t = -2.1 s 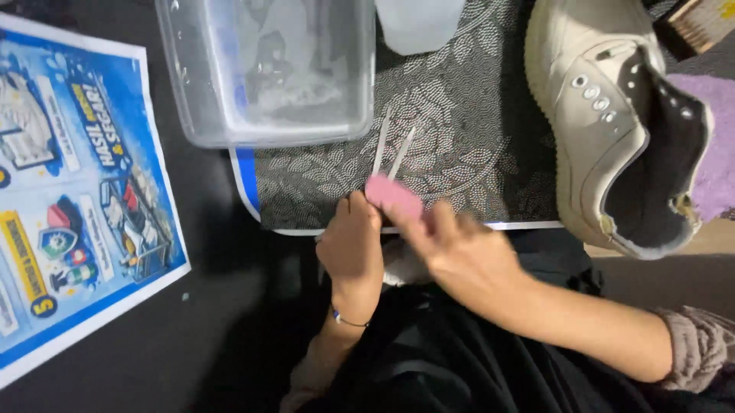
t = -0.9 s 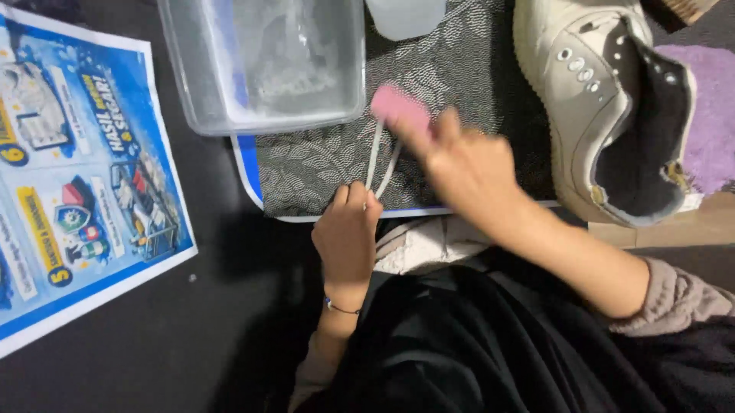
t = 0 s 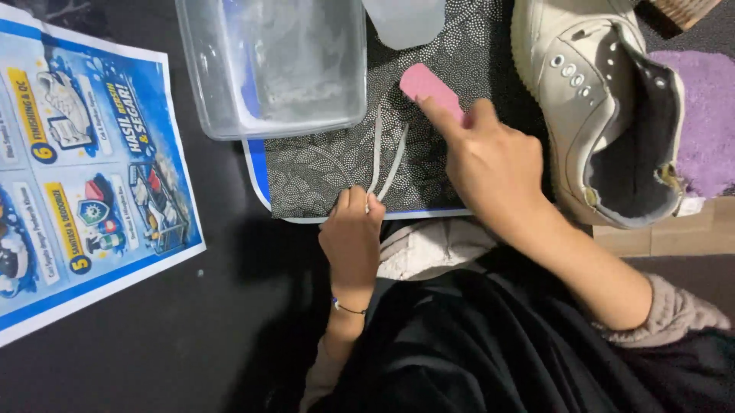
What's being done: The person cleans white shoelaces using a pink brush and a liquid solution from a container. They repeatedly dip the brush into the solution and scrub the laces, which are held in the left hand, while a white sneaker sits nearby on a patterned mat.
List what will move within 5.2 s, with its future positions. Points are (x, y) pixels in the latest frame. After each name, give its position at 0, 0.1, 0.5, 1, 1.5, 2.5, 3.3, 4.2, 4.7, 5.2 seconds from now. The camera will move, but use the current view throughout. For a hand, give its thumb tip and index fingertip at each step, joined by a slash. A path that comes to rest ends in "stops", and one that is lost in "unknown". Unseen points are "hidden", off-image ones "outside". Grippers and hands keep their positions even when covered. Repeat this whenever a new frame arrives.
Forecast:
pink scrub brush: (436, 98) (444, 101) (470, 132) (498, 129) (457, 136) (458, 130) (462, 126) (451, 130) (485, 149) (397, 200)
white shoelace: (381, 172) (378, 173) (377, 176) (392, 154) (402, 178) (405, 173) (408, 170) (381, 169) (378, 163) (341, 183)
left hand: (365, 196)/(364, 211) (367, 195)/(361, 212) (372, 182)/(351, 178) (404, 161)/(398, 163) (418, 155)/(425, 155) (406, 153)/(414, 148) (421, 162)/(407, 141) (387, 175)/(370, 167) (373, 175)/(367, 179) (355, 193)/(332, 184)
right hand: (463, 133)/(427, 101) (472, 140)/(451, 99) (483, 158)/(465, 132) (515, 141)/(474, 152) (458, 157)/(473, 157) (459, 153)/(476, 146) (477, 145)/(474, 133) (470, 160)/(459, 128) (489, 169)/(478, 167) (419, 196)/(438, 195)

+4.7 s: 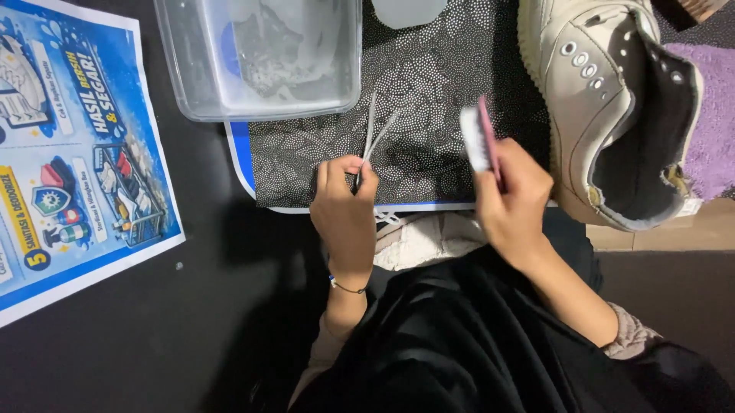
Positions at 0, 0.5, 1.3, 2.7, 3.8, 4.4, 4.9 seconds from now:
pink scrub brush: (482, 142) (389, 193) (537, 155) (451, 106) (447, 85) (476, 84) (471, 86)
white shoelace: (370, 154) (330, 173) (375, 167) (404, 157) (391, 160) (394, 161) (396, 184)
left hand: (364, 165)/(357, 170) (344, 184)/(321, 173) (397, 189)/(389, 174) (394, 126)/(383, 135) (335, 158)/(340, 134) (385, 199)/(386, 158) (397, 214)/(390, 197)
right hand: (485, 163)/(473, 160) (412, 189)/(431, 189) (497, 162)/(485, 191) (475, 156)/(462, 111) (467, 131)/(453, 98) (481, 125)/(492, 81) (479, 127)/(490, 82)

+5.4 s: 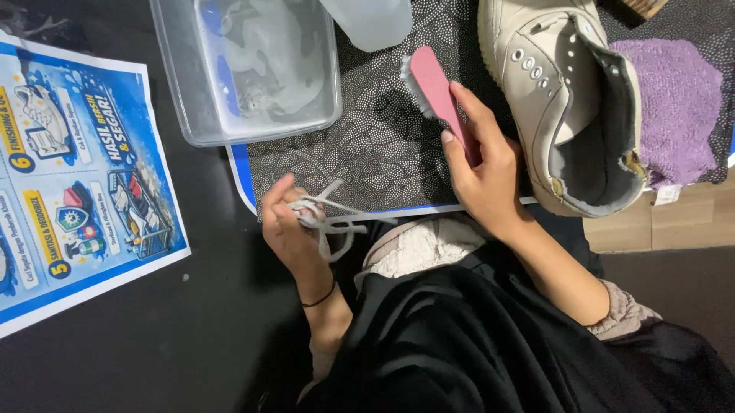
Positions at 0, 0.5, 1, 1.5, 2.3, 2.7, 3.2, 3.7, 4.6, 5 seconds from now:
pink scrub brush: (436, 96) (433, 97) (438, 92) (466, 88) (476, 104) (460, 108) (424, 139) (476, 101) (477, 100) (438, 126)
white shoelace: (322, 218) (349, 189) (394, 126) (387, 114) (387, 114) (384, 111) (382, 118) (397, 134) (376, 137) (361, 140)
left hand: (274, 209)/(291, 178) (307, 158)/(302, 188) (391, 141)/(385, 121) (428, 161)/(396, 132) (415, 156)/(427, 141) (422, 145)/(410, 143) (399, 153)/(409, 155) (385, 165)/(393, 163) (363, 148)/(364, 159) (422, 188)/(411, 190)
right hand: (448, 130)/(454, 87) (445, 133)/(449, 90) (448, 132)/(455, 88) (470, 129)/(469, 90) (472, 137)/(468, 127) (468, 140)/(467, 133) (429, 156)/(449, 175) (435, 141)/(444, 146) (438, 142)/(446, 161) (423, 161)/(439, 181)

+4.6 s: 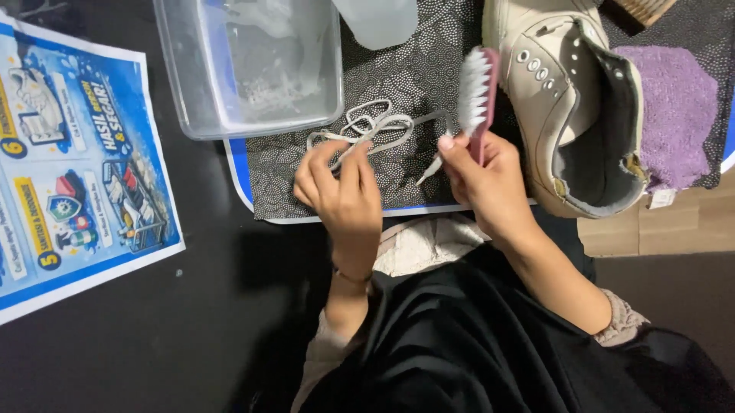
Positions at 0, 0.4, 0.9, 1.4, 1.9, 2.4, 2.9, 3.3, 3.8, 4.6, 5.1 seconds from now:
pink scrub brush: (481, 99) (441, 124) (434, 142) (431, 178) (428, 187) (427, 182) (424, 173) (445, 149) (371, 139) (290, 69) (302, 99)
white shoelace: (379, 133) (364, 135) (361, 138) (366, 138) (369, 136) (366, 135) (366, 132) (365, 133) (349, 140) (332, 148) (338, 145)
left hand: (365, 144)/(366, 155) (423, 186)/(412, 188) (401, 181)/(393, 184) (399, 180)/(393, 181) (393, 182)/(390, 184) (387, 183)/(384, 184) (387, 184)/(382, 186) (383, 181)/(377, 185) (385, 181)/(376, 176) (395, 179)/(383, 181) (389, 177)/(382, 180)
right hand: (441, 140)/(448, 160) (425, 159)/(440, 179) (457, 169)/(453, 119) (457, 204)/(435, 185) (461, 221)/(431, 201) (464, 211)/(419, 175) (466, 196)/(413, 167) (478, 189)/(441, 146) (409, 188)/(387, 137) (335, 112)/(312, 86) (354, 122)/(316, 96)

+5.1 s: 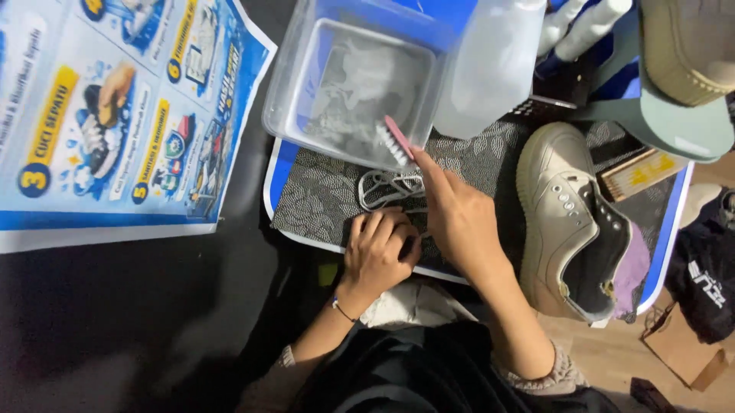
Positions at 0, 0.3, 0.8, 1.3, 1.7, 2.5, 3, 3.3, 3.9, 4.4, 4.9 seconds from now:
pink scrub brush: (399, 145) (403, 142) (455, 224) (449, 248) (475, 227) (468, 236) (465, 235) (436, 252) (470, 224) (477, 228) (457, 233)
white shoelace: (390, 190) (392, 190) (409, 190) (412, 194) stops
right hand: (431, 180)/(413, 148) (436, 187)/(420, 146) (470, 247)/(462, 225) (469, 271)/(452, 255) (493, 252)/(474, 230) (486, 272)/(470, 256) (488, 272)/(460, 228) (456, 289)/(432, 264) (487, 255)/(465, 238) (492, 266)/(475, 223) (483, 242)/(457, 216)

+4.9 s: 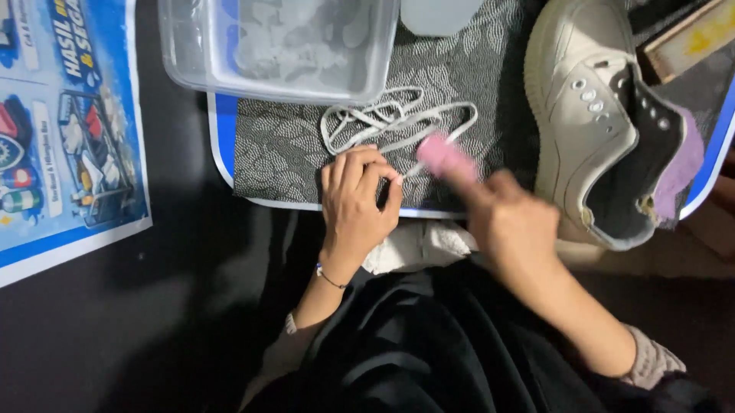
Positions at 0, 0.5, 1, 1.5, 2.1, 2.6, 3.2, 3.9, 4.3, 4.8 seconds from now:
pink scrub brush: (450, 164) (442, 170) (439, 173) (473, 150) (431, 156) (431, 148) (349, 61) (358, 40) (358, 48) (439, 151)
white shoelace: (392, 120) (392, 120) (391, 119) (392, 120) (393, 120) (391, 117) (357, 123) (379, 125) (370, 124) (388, 119)
left hand: (397, 176)/(391, 181) (397, 179)/(391, 185) (396, 178)/(390, 182) (373, 164)/(377, 151) (385, 170)/(381, 168) (382, 169)/(382, 165) (382, 169)/(378, 171) (383, 171)/(376, 168) (382, 168)/(378, 170) (377, 166)/(375, 174)
right hand: (484, 169)/(446, 144) (469, 209)/(447, 194) (472, 211)/(441, 183) (494, 180)/(472, 164) (457, 185)/(436, 177) (481, 168)/(427, 145) (389, 83)/(369, 81) (402, 59)/(385, 47) (400, 80)/(387, 52) (464, 181)/(443, 158)

